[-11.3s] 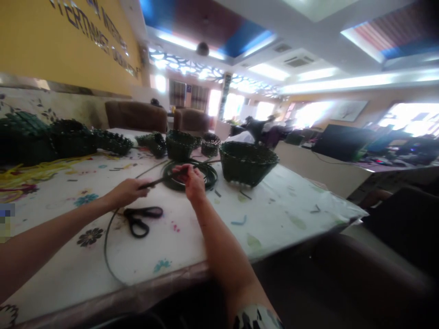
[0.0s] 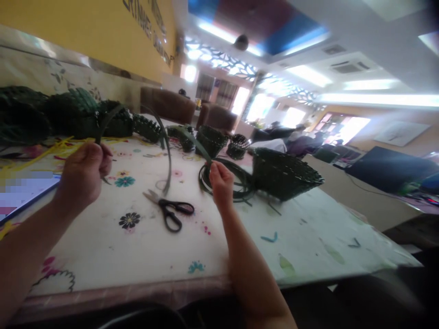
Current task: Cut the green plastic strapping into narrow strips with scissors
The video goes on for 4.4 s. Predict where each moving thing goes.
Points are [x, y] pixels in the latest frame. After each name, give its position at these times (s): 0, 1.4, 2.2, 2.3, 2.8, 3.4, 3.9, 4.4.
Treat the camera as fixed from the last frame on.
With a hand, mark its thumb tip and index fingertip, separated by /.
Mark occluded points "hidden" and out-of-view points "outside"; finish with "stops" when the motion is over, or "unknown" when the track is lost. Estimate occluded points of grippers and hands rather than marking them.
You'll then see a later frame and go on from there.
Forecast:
green plastic strapping strips: [127, 105] [157, 147] [147, 125] [146, 122] [150, 130] [155, 137] [144, 130] [144, 137]
long green plastic strap: [199, 146] [196, 153] [195, 174] [195, 174] [204, 202] [213, 213] [214, 204] [217, 149]
left hand: [108, 146]/[109, 156] [131, 169]/[126, 180] [98, 146]/[88, 156] [95, 143]/[87, 152] [107, 149]/[110, 157] [115, 154]/[110, 161] [99, 148]/[98, 158] [115, 157]/[118, 159]
right hand: [209, 164]/[201, 167] [219, 165]/[214, 169] [207, 179]/[188, 178] [212, 180]/[192, 181] [213, 161]/[211, 171] [212, 170]/[215, 175] [209, 168]/[213, 172] [227, 165]/[226, 169]

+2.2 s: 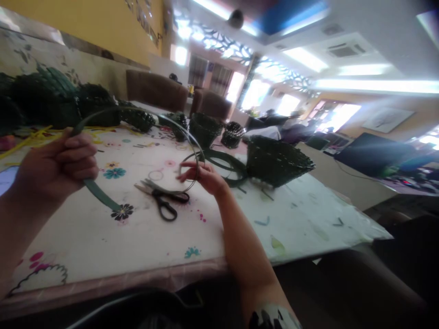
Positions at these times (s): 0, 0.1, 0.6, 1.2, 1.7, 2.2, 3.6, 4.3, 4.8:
green plastic strapping strips: [130, 109] [129, 105] [135, 115] [142, 123] [128, 116] [130, 123] [127, 125] [126, 136] [125, 136]
long green plastic strap: [187, 163] [187, 162] [197, 191] [207, 202] [208, 193] [210, 137] [177, 162] [172, 160] [171, 160]
left hand: [76, 134]/[64, 146] [72, 131]/[63, 141] [88, 137]/[92, 146] [98, 144]/[93, 151] [79, 137]/[79, 149] [100, 147]/[103, 149] [96, 149]/[101, 156] [107, 156]/[109, 160] [107, 155]/[106, 160]
right hand: [200, 167]/[181, 167] [205, 167]/[185, 170] [206, 148]/[205, 159] [206, 159]/[209, 163] [202, 156]/[206, 160] [221, 153]/[220, 157] [142, 202]/[147, 207] [139, 206]/[144, 210] [137, 206]/[138, 209]

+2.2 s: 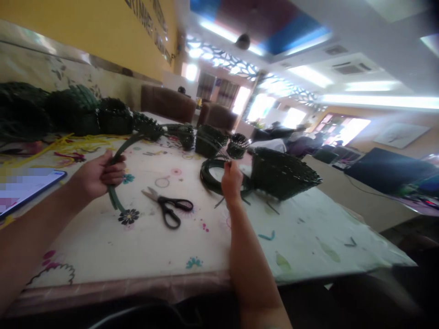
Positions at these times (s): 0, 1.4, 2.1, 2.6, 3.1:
green plastic strapping strips: [144, 134] [141, 136] [139, 145] [139, 145] [140, 149]
long green plastic strap: [216, 148] [184, 171] [179, 169] stops
left hand: [115, 154]/[118, 157] [112, 156]/[116, 163] [121, 163]/[122, 167] [121, 162]/[121, 167] [126, 166]/[127, 169]
right hand: [226, 164]/[225, 168] [149, 208]/[153, 213] [145, 211]/[150, 216] [144, 211]/[144, 214] [141, 216]/[140, 220]

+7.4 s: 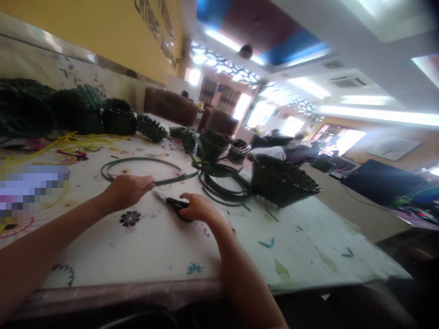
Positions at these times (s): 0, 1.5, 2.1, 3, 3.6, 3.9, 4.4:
black-handled scissors: [173, 204] [163, 198] [160, 194] [173, 186] [173, 187] [163, 194] [185, 183]
green plastic strapping strips: [120, 161] [130, 130] [134, 135] [121, 151] [120, 151] [120, 151] [106, 149]
long green plastic strap: [178, 179] [167, 155] [173, 168] [177, 167] [177, 168] [175, 169] [173, 162]
left hand: [153, 185]/[148, 188] [130, 157]/[131, 157] [138, 163]/[135, 164] [149, 173]/[143, 182] [149, 173]/[143, 181] [149, 174]/[144, 183] [132, 170]/[127, 169]
right hand: [182, 213]/[179, 199] [160, 218]/[165, 205] [154, 209]/[160, 202] [165, 194]/[170, 195] [162, 196]/[168, 194] [151, 205]/[160, 200] [174, 186]/[181, 190]

